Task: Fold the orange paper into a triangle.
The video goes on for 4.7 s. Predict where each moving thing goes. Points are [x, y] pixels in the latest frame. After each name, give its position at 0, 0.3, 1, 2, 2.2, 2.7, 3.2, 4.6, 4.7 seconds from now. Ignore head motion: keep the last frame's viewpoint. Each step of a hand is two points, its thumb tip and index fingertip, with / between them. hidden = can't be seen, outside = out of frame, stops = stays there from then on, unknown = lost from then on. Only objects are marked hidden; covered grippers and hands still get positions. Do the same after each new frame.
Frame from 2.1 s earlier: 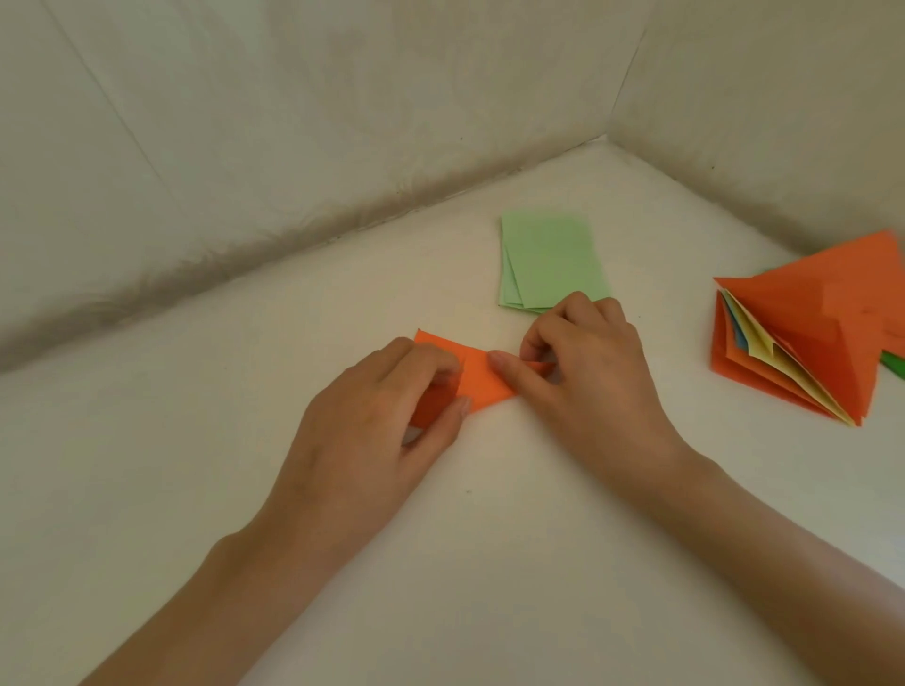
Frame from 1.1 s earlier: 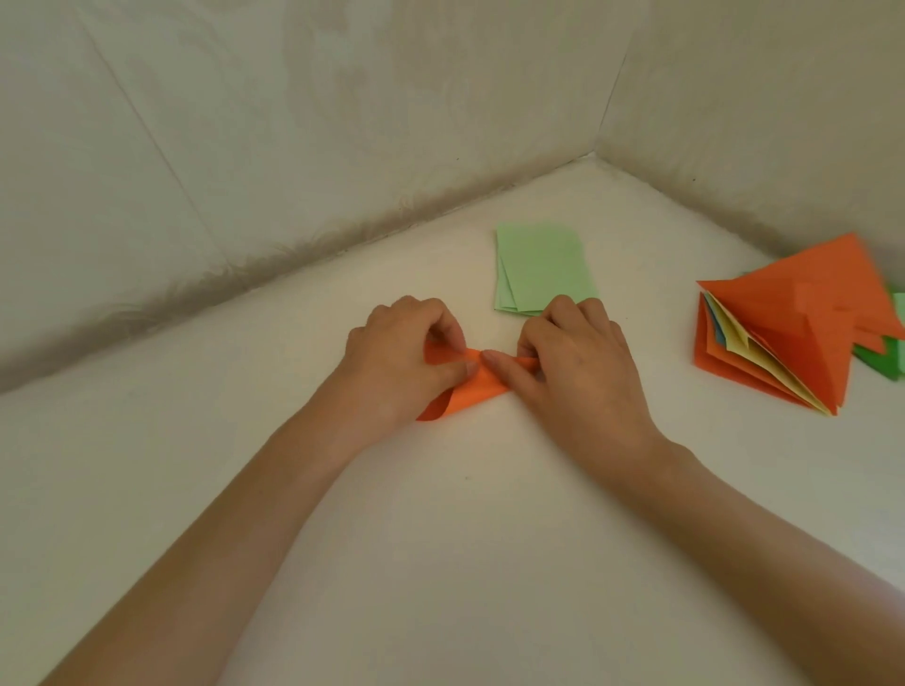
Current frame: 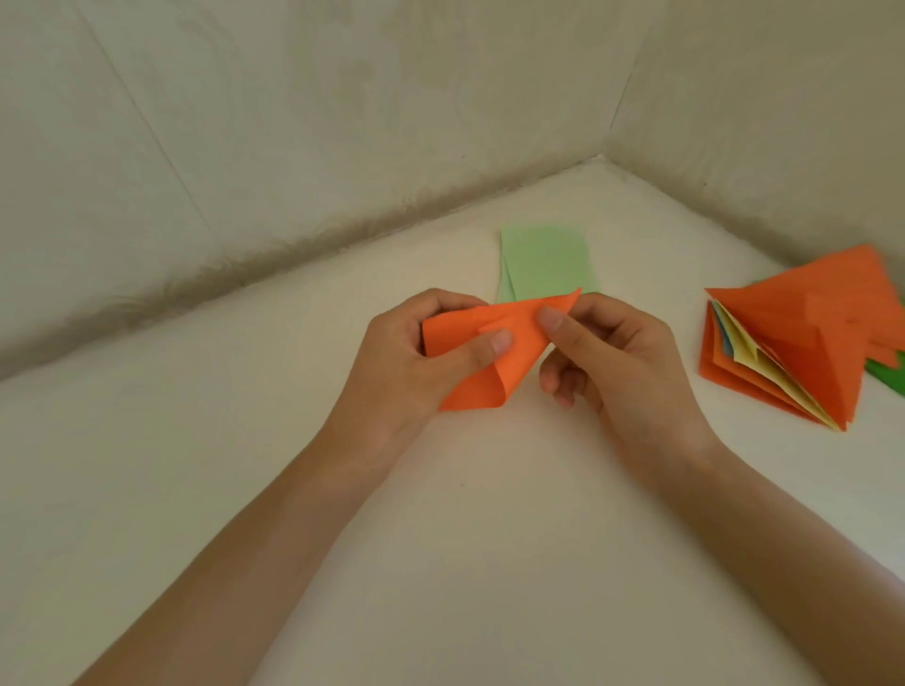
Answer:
orange paper sheet: [492, 349] [488, 353] [492, 348] [492, 340] [495, 341] [489, 339] [491, 345] [490, 335] [484, 333]
left hand: [513, 334]/[497, 311] [501, 318]/[500, 319] [509, 315]/[504, 315] [493, 311]/[491, 322] [495, 314]/[495, 324] [490, 305]/[492, 314] [495, 305]/[500, 319] [488, 301]/[488, 315] [481, 295]/[482, 314]
right hand: [546, 318]/[532, 329] [546, 321]/[531, 318] [552, 318]/[540, 320] [550, 303]/[525, 322] [549, 309]/[527, 329] [548, 312]/[528, 327] [561, 305]/[536, 329] [526, 321]/[510, 371] [513, 329]/[499, 378]

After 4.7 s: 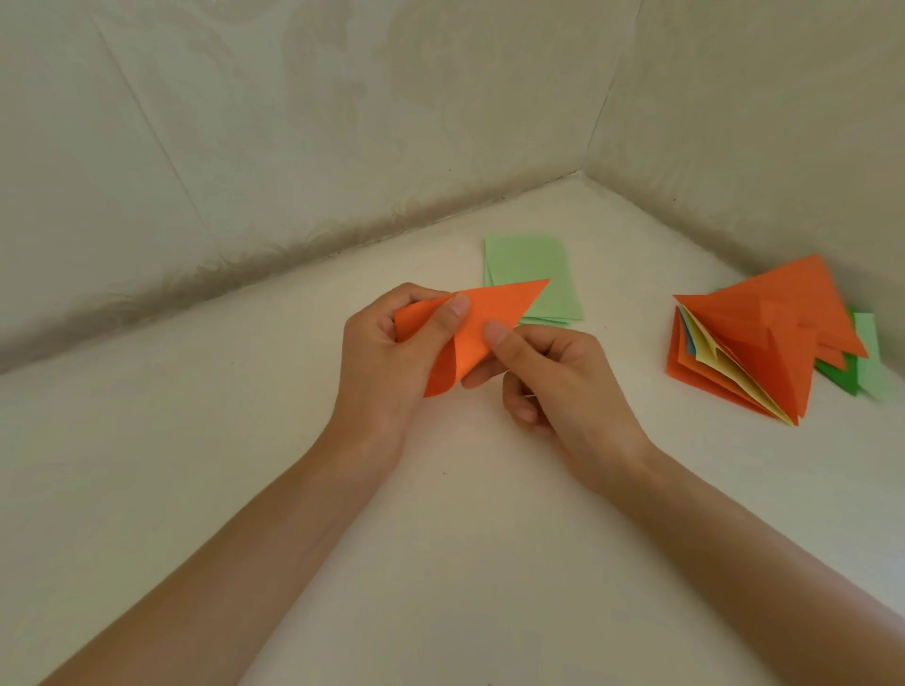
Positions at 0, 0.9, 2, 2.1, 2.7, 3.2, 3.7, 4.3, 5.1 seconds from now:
orange paper sheet: [465, 331] [506, 433] [521, 431] [515, 427] [509, 417] [506, 416] [504, 416] [511, 417] [516, 439]
left hand: [463, 296]/[464, 313] [452, 401]/[460, 401] [443, 419]/[462, 389] [442, 420]/[464, 395] [452, 435]/[488, 435] [446, 444]/[484, 433] [455, 446]/[490, 443] [445, 447]/[493, 419] [482, 484]/[493, 463]
right hand: [492, 327]/[480, 374] [487, 384]/[490, 364] [524, 483]/[514, 416] [521, 468]/[511, 430] [528, 450]/[533, 445] [523, 429]/[532, 445] [522, 429]/[542, 447] [506, 454]/[540, 452] [528, 471]/[513, 422]

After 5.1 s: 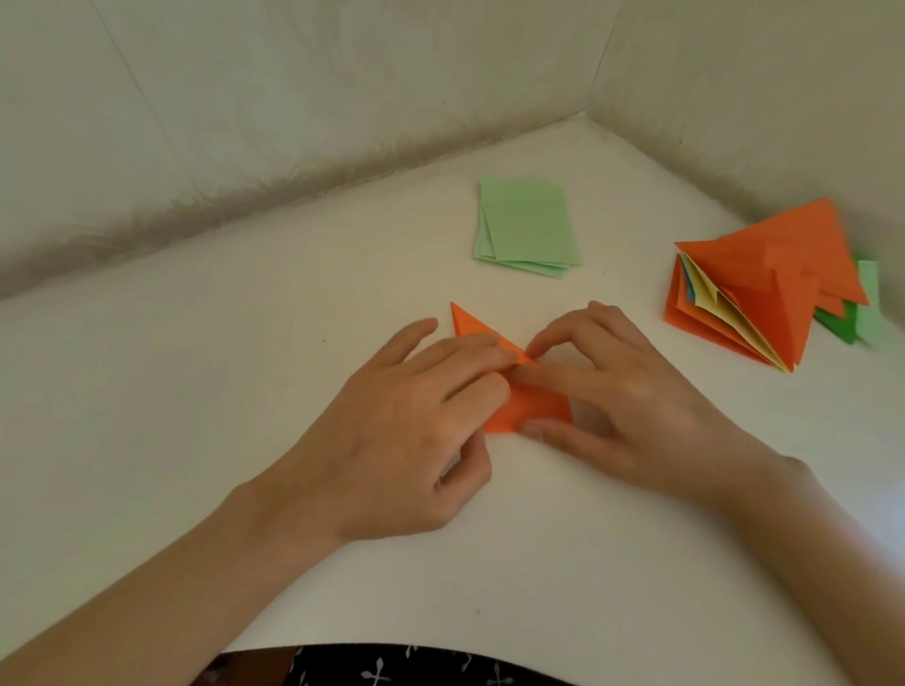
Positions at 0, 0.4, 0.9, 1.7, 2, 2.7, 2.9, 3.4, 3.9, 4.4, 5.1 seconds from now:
orange paper sheet: [509, 382] [504, 383] [501, 379] [485, 378] stops
left hand: [474, 424]/[486, 406] [489, 414]/[474, 392] [495, 404]/[464, 412] [457, 412]/[489, 397] [449, 417]/[491, 385] [448, 420]/[497, 388] [451, 416]/[496, 385] [445, 405]/[484, 388] [446, 406]/[485, 387] [450, 406]/[483, 385] [447, 396]/[493, 378]
right hand: [521, 414]/[507, 367] [551, 442]/[518, 359] [554, 403]/[518, 383] [509, 389]/[523, 392] [506, 393]/[525, 390] [505, 394]/[526, 389] [504, 395]/[533, 385] [536, 386]/[531, 384] [535, 385]/[538, 387] [522, 370]/[530, 361] [524, 369]/[523, 355]

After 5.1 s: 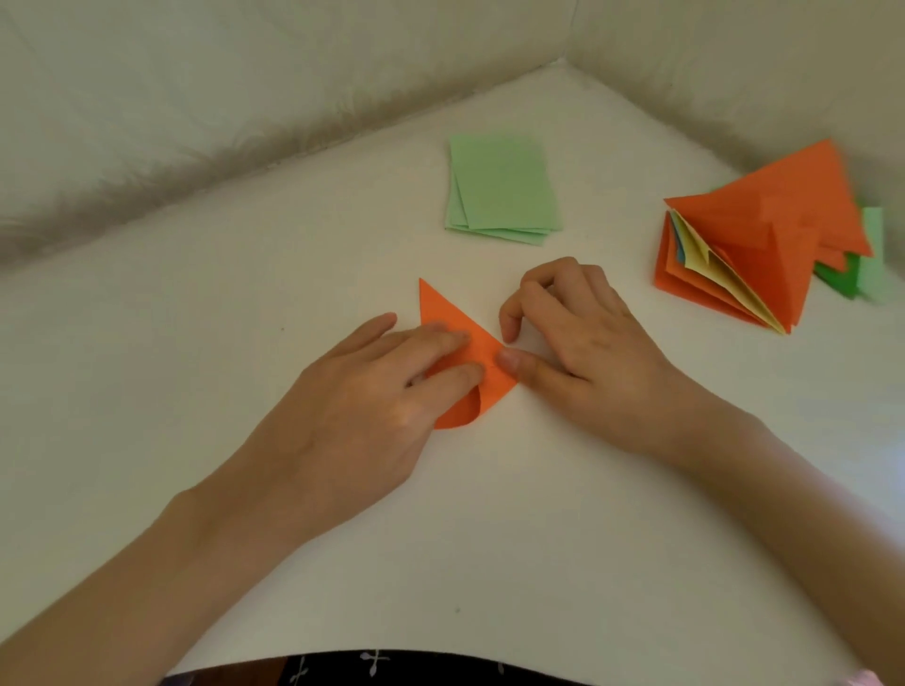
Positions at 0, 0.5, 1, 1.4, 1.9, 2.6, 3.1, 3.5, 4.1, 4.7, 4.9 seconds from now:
orange paper sheet: [465, 361] [462, 353] [460, 369] [462, 339] [461, 342] [457, 340] [456, 341] [477, 313] [490, 338] [498, 325] [496, 328]
left hand: [419, 382]/[469, 358] [416, 398]/[477, 386] [489, 435]/[477, 352] [470, 342]/[458, 357] [434, 349]/[452, 336] [422, 404]/[454, 361] [383, 395]/[415, 374] [396, 289]/[448, 244] [479, 352]/[476, 268] [481, 355]/[490, 293] [482, 352]/[497, 282]
right hand: [501, 347]/[502, 332] [497, 350]/[498, 335] [500, 354]/[498, 344] [507, 361]/[505, 351] [495, 339]/[513, 337] [592, 333]/[528, 347] [548, 336]/[474, 325] [496, 342]/[493, 271] [530, 337]/[496, 321] [537, 307]/[512, 241] [548, 303]/[513, 282]

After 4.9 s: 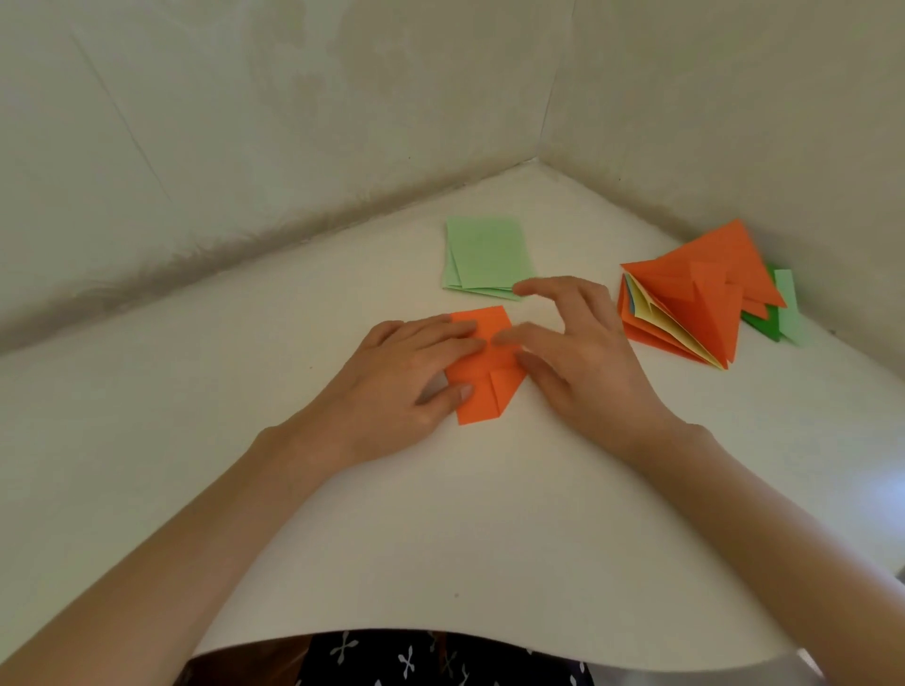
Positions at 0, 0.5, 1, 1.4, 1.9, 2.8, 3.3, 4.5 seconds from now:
orange paper sheet: [484, 365] [475, 344] [478, 339] [467, 362] stops
left hand: [472, 382]/[484, 329] [441, 380]/[476, 320] [464, 368]/[452, 269] [438, 388]/[461, 357] [434, 388]/[451, 354] [442, 379]/[446, 346] [439, 375]/[434, 337] [464, 353]/[459, 349]
right hand: [526, 345]/[497, 328] [498, 357]/[497, 364] [491, 355]/[500, 313] [492, 385]/[485, 354] [492, 367]/[486, 340] [491, 369]/[481, 346] [502, 374]/[492, 353] [474, 355]/[476, 346]

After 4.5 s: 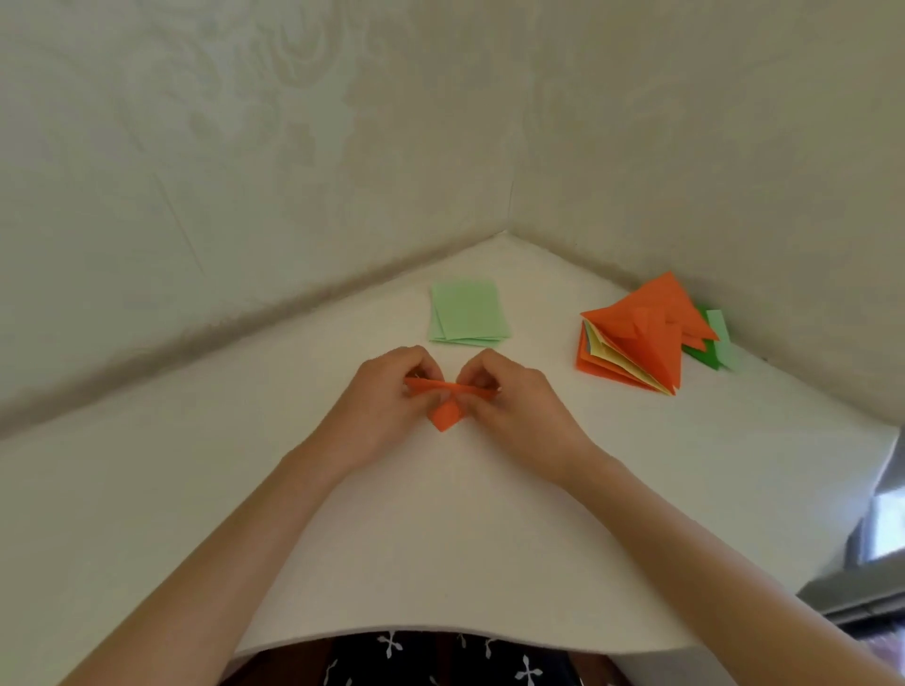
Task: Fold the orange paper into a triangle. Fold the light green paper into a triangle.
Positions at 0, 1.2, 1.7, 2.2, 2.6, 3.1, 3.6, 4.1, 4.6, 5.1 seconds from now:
orange paper sheet: [450, 397] [615, 391] [633, 352] [628, 350] [619, 347] [612, 368] stops
light green paper sheet: [470, 310] [470, 310] [470, 310] [470, 310] [470, 310] [470, 310] [455, 311] [445, 395] [449, 382] [447, 385]
bunch of folded colored paper triangles: [631, 349] [631, 349] [642, 323] [638, 328] [628, 320] [622, 334] stops
left hand: [448, 392]/[443, 388] [562, 372]/[583, 329] [584, 348]/[609, 298] [610, 335]/[608, 311] [607, 330]/[596, 298] [481, 340]/[480, 322] [418, 370]/[415, 352] [438, 422]/[440, 407] [435, 377]/[423, 391] [435, 383]/[416, 397]
right hand: [456, 392]/[457, 385] [630, 383]/[626, 391] [651, 353]/[647, 354] [656, 326]/[687, 323] [645, 321]/[677, 311] [523, 371]/[511, 361] [464, 335]/[467, 344] [465, 397]/[461, 410] [478, 383]/[483, 389] [467, 384]/[489, 385]

